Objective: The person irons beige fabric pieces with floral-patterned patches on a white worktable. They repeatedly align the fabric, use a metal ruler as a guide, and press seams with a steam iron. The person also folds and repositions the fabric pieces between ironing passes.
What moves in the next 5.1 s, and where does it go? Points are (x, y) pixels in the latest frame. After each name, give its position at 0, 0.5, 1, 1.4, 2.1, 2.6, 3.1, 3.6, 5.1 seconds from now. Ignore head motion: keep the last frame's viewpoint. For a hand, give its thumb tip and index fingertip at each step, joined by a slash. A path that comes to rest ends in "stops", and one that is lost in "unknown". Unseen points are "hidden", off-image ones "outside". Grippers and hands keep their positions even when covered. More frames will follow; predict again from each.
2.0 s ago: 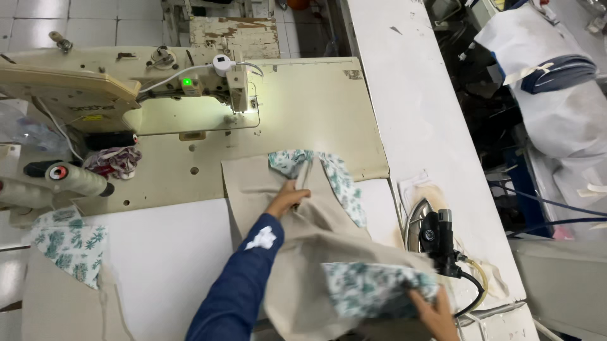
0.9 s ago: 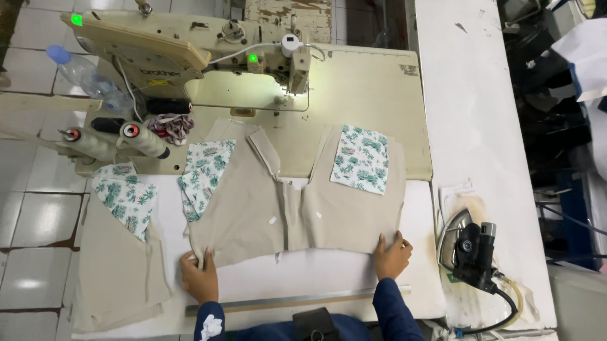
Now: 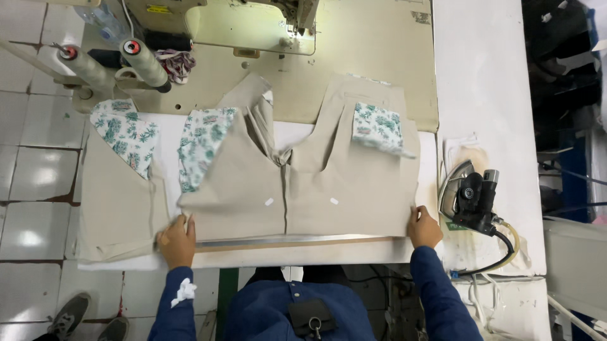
long metal ruler: (299, 242) (296, 249) (300, 219) (302, 218) (307, 219) stops
black and silver steam iron: (469, 196) (469, 196) (469, 196) (469, 196) (469, 196) (469, 196) (469, 196) (469, 196) (413, 248)
left hand: (192, 219)/(186, 223) (274, 254)/(274, 245) (298, 220)/(288, 213) (366, 246)/(367, 234) (392, 232)/(393, 231) (389, 235)/(387, 233) (392, 236)/(389, 234) (394, 234)/(393, 232) (359, 231)/(356, 229)
right hand: (414, 208)/(417, 214) (318, 255)/(321, 249) (387, 224)/(387, 219) (400, 232)/(404, 228) (403, 238)/(410, 235) (410, 240)/(406, 236) (414, 240)/(408, 230) (404, 234)/(408, 233) (403, 258)/(414, 255)

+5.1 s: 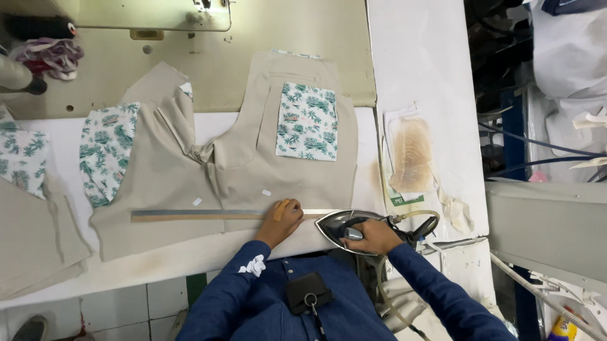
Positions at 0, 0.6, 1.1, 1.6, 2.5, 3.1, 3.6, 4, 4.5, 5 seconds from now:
long metal ruler: (245, 215) (248, 217) (247, 218) (243, 220) (207, 223) (187, 227) (186, 227) (183, 227) stops
black and silver steam iron: (353, 231) (287, 237) (263, 238) (239, 240) (223, 243) (205, 250) (177, 252) (161, 255) (144, 261) (129, 263)
left hand: (301, 219)/(297, 218) (245, 225)/(238, 223) (225, 227)/(221, 227) (196, 244)/(187, 233) (126, 248)/(127, 246) (168, 239)/(162, 239) (144, 243)/(138, 245) (125, 250)/(114, 252) (104, 250)/(98, 256) (98, 248)/(94, 252)
right hand: (341, 244)/(354, 238) (273, 252)/(288, 244) (243, 254)/(263, 245) (215, 254)/(239, 245) (199, 256)/(222, 249) (171, 266)/(198, 254) (141, 269)/(172, 257) (125, 272)/(158, 259) (107, 282)/(141, 268) (90, 289)/(125, 270)

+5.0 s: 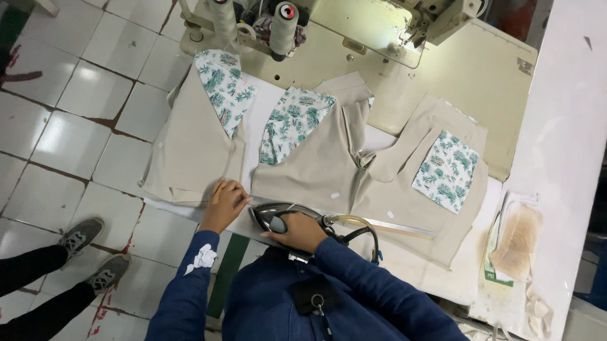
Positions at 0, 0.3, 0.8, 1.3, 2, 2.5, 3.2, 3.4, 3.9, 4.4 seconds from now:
long metal ruler: (327, 216) (302, 212) (331, 215) (324, 216) (354, 259) (347, 259) stops
black and silver steam iron: (283, 224) (267, 210) (325, 235) (460, 308) (516, 249) stops
left hand: (252, 198)/(244, 200) (203, 195)/(208, 194) (290, 197)/(291, 191) (346, 221)/(342, 219) (369, 268)/(377, 248) (339, 221)/(331, 189) (330, 212)/(326, 190) stops
right hand: (264, 233)/(282, 230) (239, 218)/(260, 219) (308, 242)/(323, 237) (490, 286)/(478, 305) (488, 212)/(499, 208) (382, 215)/(385, 213) (407, 221)/(408, 221) (363, 210)/(365, 208) (330, 204)/(333, 201) (358, 186)/(357, 188)

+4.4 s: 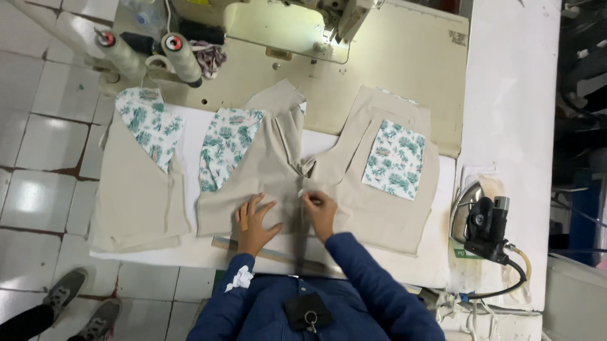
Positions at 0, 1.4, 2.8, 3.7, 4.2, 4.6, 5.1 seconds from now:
beige shorts with floral pockets: (318, 182) (325, 168) (336, 189) (322, 191) (321, 186) (326, 191) (362, 176)
black and silver steam iron: (482, 222) (482, 222) (482, 222) (417, 241) (418, 205) (477, 230) (493, 224)
left hand: (282, 225)/(275, 204) (275, 118)/(267, 108) (306, 205)/(311, 200) (290, 216)/(261, 212) (300, 217)/(274, 206) (296, 218)/(278, 212) (405, 223)/(402, 189)
right hand: (305, 194)/(305, 196) (406, 145)/(408, 138) (411, 235)/(419, 231) (422, 226)/(424, 233) (424, 186)/(427, 200) (485, 209)/(485, 216) (425, 239)/(438, 230)

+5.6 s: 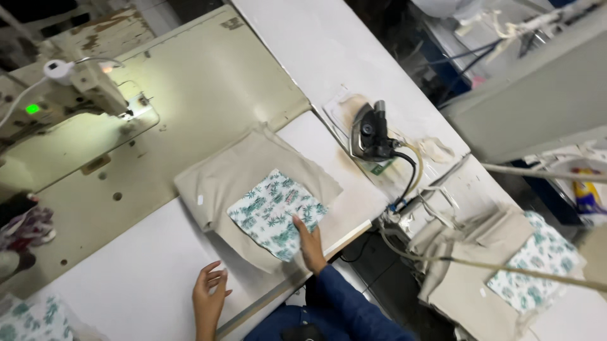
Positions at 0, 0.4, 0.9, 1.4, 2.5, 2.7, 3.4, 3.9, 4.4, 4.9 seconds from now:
beige shorts with floral pockets: (258, 197) outside (513, 276) hidden hidden hidden hidden hidden hidden hidden
beige shorts with floral pockets: (43, 324) (43, 324) (43, 324) (43, 324) (195, 289) (212, 268) (186, 222) (196, 231) stops
long metal ruler: (289, 284) (289, 284) (289, 284) (283, 290) (255, 317) (255, 317) (255, 317) (255, 317) (266, 297) (260, 251)
left hand: (225, 271)/(222, 263) (258, 247)/(257, 238) (241, 262)/(238, 253) outside outside outside outside outside (261, 315)/(257, 316) (243, 266)/(229, 267)
right hand: (296, 218)/(305, 211) outside (503, 272)/(539, 269) (246, 306)/(239, 304) (326, 205)/(315, 203) (368, 221)/(365, 190) (329, 170)/(335, 178) (329, 204)/(338, 202) (314, 265)/(316, 257) (324, 223)/(316, 219)

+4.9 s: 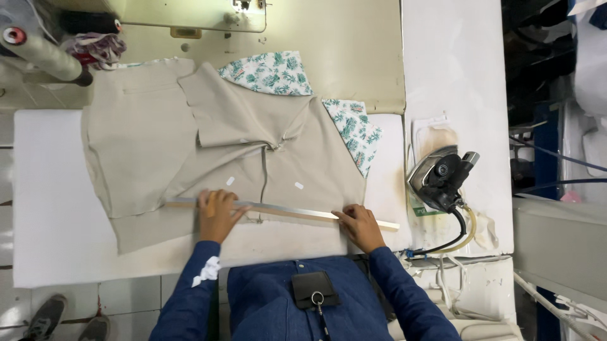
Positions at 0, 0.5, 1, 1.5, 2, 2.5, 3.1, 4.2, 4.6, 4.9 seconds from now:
long metal ruler: (283, 212) (266, 205) (270, 203) (278, 207) (273, 207) (262, 210) (248, 214) (241, 215) (230, 214) (224, 218)
black and silver steam iron: (440, 178) (440, 178) (440, 178) (436, 179) (398, 236) (347, 240) (300, 236) (270, 228) (246, 230) (241, 233)
left hand: (248, 209)/(236, 200) (321, 235)/(328, 222) (338, 223)/(337, 221) (336, 222)/(338, 223) (337, 223)/(339, 222) (294, 219)/(287, 218) (260, 226)/(260, 216) (227, 224)/(221, 222) (211, 222)/(205, 223) (199, 221)/(196, 219)
right hand: (341, 222)/(336, 214) (350, 223)/(353, 217) (351, 225)/(350, 221) (467, 149)/(456, 158) (390, 240)/(397, 238) (333, 248)/(339, 241) (279, 239)/(291, 232) (248, 242)/(263, 232) (221, 244)/(240, 235) (213, 246)/(231, 237)

